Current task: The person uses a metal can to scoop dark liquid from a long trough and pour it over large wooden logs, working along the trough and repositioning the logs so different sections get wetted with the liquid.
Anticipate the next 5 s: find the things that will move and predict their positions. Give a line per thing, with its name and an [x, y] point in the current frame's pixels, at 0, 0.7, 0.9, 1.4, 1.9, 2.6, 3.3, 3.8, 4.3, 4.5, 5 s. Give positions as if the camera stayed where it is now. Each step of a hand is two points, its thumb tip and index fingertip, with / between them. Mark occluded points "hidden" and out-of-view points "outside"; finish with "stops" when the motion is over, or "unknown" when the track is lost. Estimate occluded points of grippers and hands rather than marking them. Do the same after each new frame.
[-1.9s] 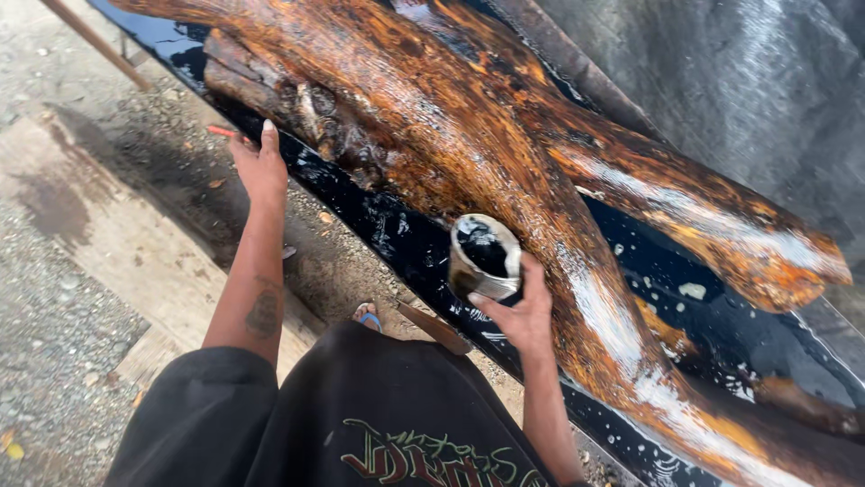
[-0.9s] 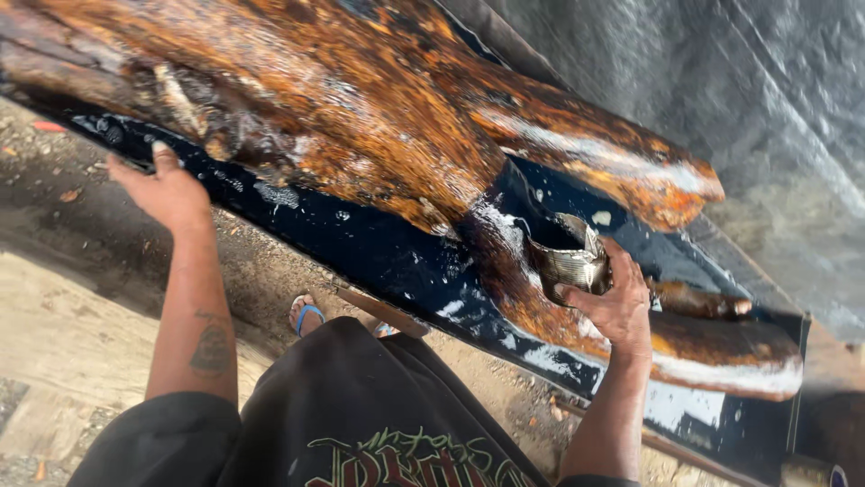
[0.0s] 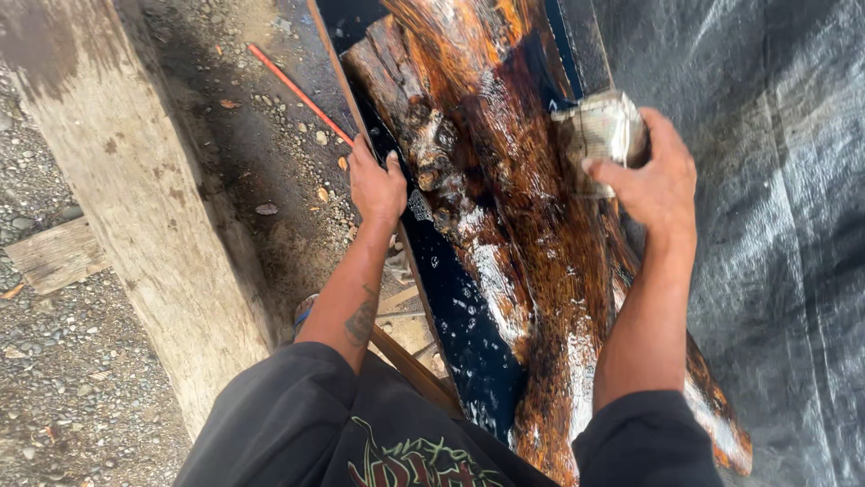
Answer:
ribbed metal can: [599, 141] [605, 288] [545, 341] [475, 347] [473, 337] [594, 440] outside outside outside outside [704, 377]
left hand: [393, 154]/[355, 133] [390, 151]/[352, 130] [389, 151]/[349, 129] [387, 154]/[346, 123] [384, 152]/[346, 124] [384, 148]/[345, 123] [383, 141]/[350, 107] [378, 150]/[368, 146] [352, 161]/[340, 144] [379, 145]/[356, 132] [386, 159]/[347, 135]
right hand: [592, 160]/[638, 108] [589, 308]/[652, 277] [529, 365]/[580, 334] [460, 374]/[499, 340] [455, 359]/[493, 329] [573, 460]/[629, 452] outside outside outside outside [687, 398]/[734, 372]

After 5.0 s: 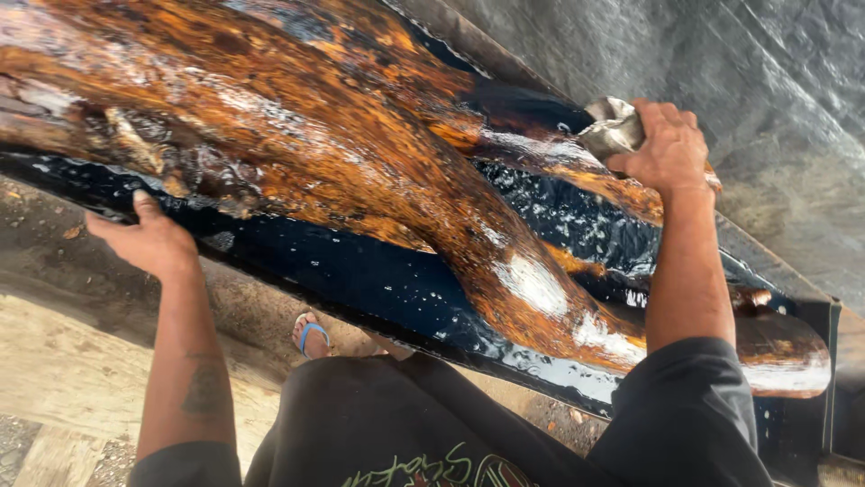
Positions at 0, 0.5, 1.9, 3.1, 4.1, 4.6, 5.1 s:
ribbed metal can: [612, 130] [538, 90] [365, 258] [644, 204] outside [388, 217] [384, 267]
left hand: [139, 187]/[75, 198] [144, 182]/[82, 202] [153, 187]/[87, 200] [144, 192]/[78, 203] [148, 190]/[81, 205] [145, 183]/[83, 200] [102, 168]/[71, 199]
right hand: [610, 164]/[637, 102] [530, 127]/[584, 60] [367, 295]/[389, 242] [631, 223]/[674, 188] [431, 26]/outside [392, 266]/[430, 189] [394, 300]/[400, 248]

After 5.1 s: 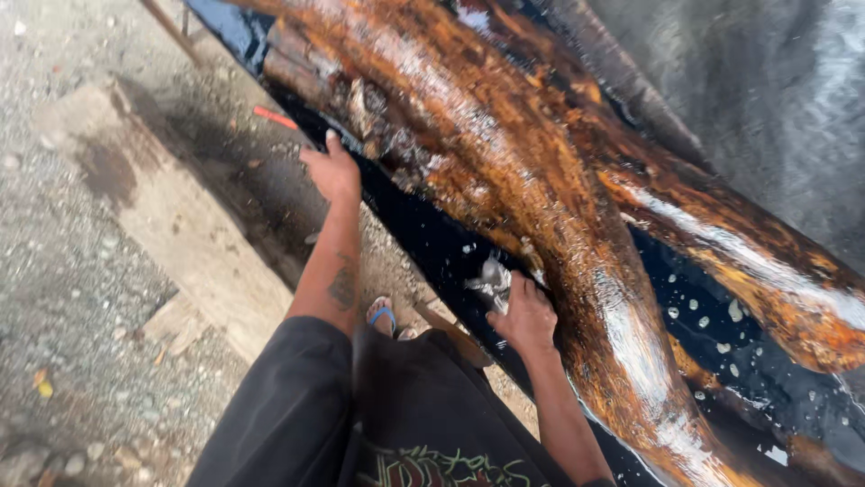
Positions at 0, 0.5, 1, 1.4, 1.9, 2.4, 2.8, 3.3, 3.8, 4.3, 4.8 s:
ribbed metal can: [495, 283] [481, 277] [534, 257] [622, 233] [614, 145] [575, 186] [493, 277] [480, 267] [470, 236] [402, 151] [443, 224]
left hand: [329, 122]/[297, 137] [336, 134]/[309, 143] [340, 133]/[308, 140] [344, 137]/[309, 143] [345, 137]/[313, 142] [342, 134]/[310, 141] [342, 134]/[311, 140] [342, 136]/[318, 140] [344, 134]/[318, 139] [350, 140]/[321, 145] [360, 164]/[320, 154]
right hand: [491, 315]/[516, 271] [475, 305]/[499, 263] [519, 299]/[573, 251] [616, 248]/[668, 211] [611, 150]/[660, 120] [565, 204]/[628, 153] [488, 304]/[521, 259] [471, 289]/[495, 244] [462, 255]/[494, 218] [413, 159]/[427, 146] [440, 254]/[476, 215]

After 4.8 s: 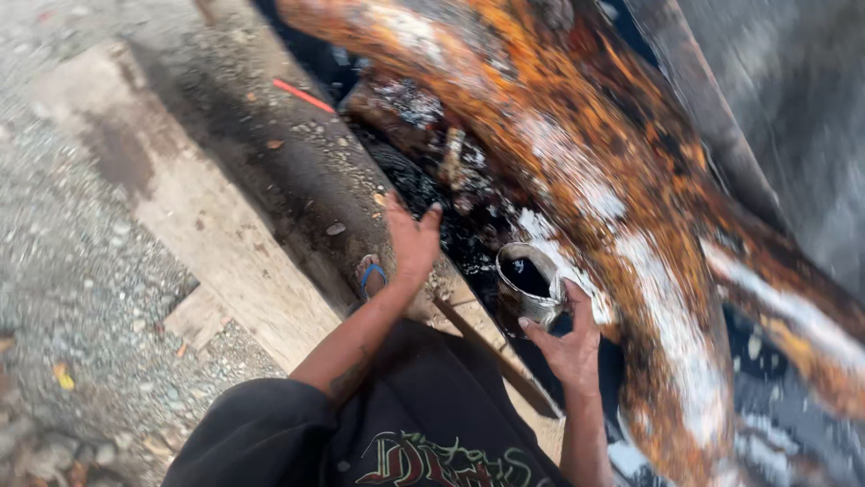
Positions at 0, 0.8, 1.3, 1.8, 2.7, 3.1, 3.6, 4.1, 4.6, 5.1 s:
ribbed metal can: [528, 287] [519, 298] [656, 336] [710, 327] [632, 84] [701, 226] [613, 379] [544, 334] [597, 372] [745, 474]
left hand: [436, 204]/[390, 187] [429, 209]/[395, 174] [372, 96]/[304, 98] [377, 116]/[316, 117] [370, 112]/[322, 107] [368, 115]/[320, 110] [369, 111]/[306, 108] [367, 103]/[301, 103] [366, 113]/[308, 108] [369, 111]/[306, 109]
right hand: [525, 320]/[565, 282] [511, 326]/[544, 290] [634, 365]/[696, 339] [707, 338]/[768, 311] [622, 103]/[679, 26] [690, 239]/[756, 186] [595, 409]/[655, 377] [531, 359]/[561, 325] [578, 398]/[629, 375] [724, 484]/[795, 475]

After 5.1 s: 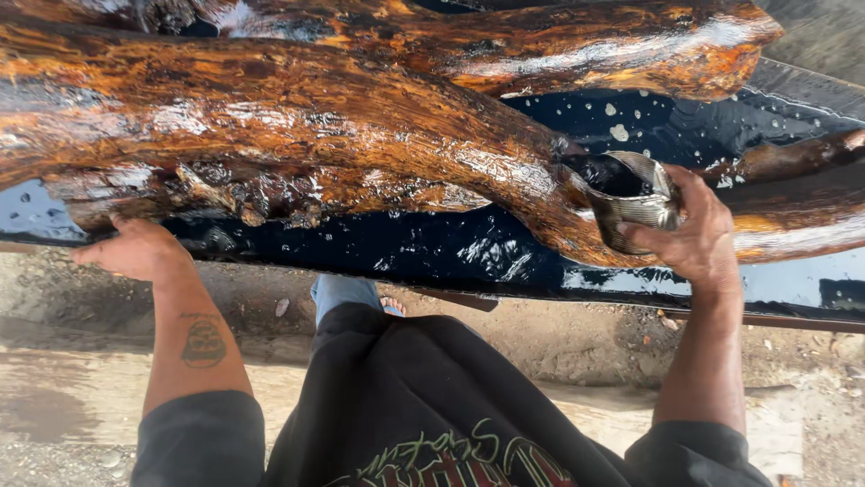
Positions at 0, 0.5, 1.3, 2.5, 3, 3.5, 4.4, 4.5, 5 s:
ribbed metal can: [631, 202] [620, 200] [383, 58] outside outside outside outside outside outside
left hand: [108, 209]/[51, 255] [94, 216]/[50, 250] [118, 207]/[70, 242] [142, 213]/[86, 238] [156, 218]/[102, 237] [130, 236]/[124, 235] outside outside outside
right hand: [622, 224]/[662, 167] [631, 231]/[651, 162] [398, 77]/outside outside unknown

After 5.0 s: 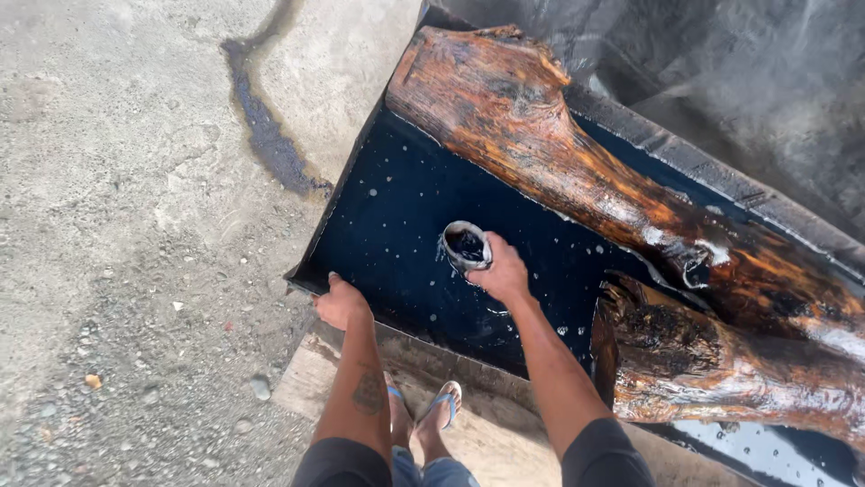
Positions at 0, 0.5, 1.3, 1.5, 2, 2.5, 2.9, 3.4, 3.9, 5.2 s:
ribbed metal can: [466, 249] [559, 148] [574, 90] [571, 88] [591, 115] [633, 192] [709, 256] [748, 271] [480, 350] [436, 266]
left hand: [325, 264]/[307, 295] [333, 266]/[321, 291] [328, 262]/[307, 292] [329, 263]/[307, 294] [334, 269]/[317, 289] [332, 266]/[314, 294] [332, 266]/[319, 288] [339, 263]/[325, 285] [465, 393]/[450, 330] [429, 294]/[429, 248]
right hand: [461, 272]/[481, 223] [550, 170]/[590, 120] [573, 106]/[599, 55] [569, 100]/[594, 50] [589, 127]/[615, 74] [621, 201]/[651, 157] [677, 257]/[733, 228] [739, 299]/[838, 262] [456, 373]/[523, 343] [667, 419]/[676, 455]

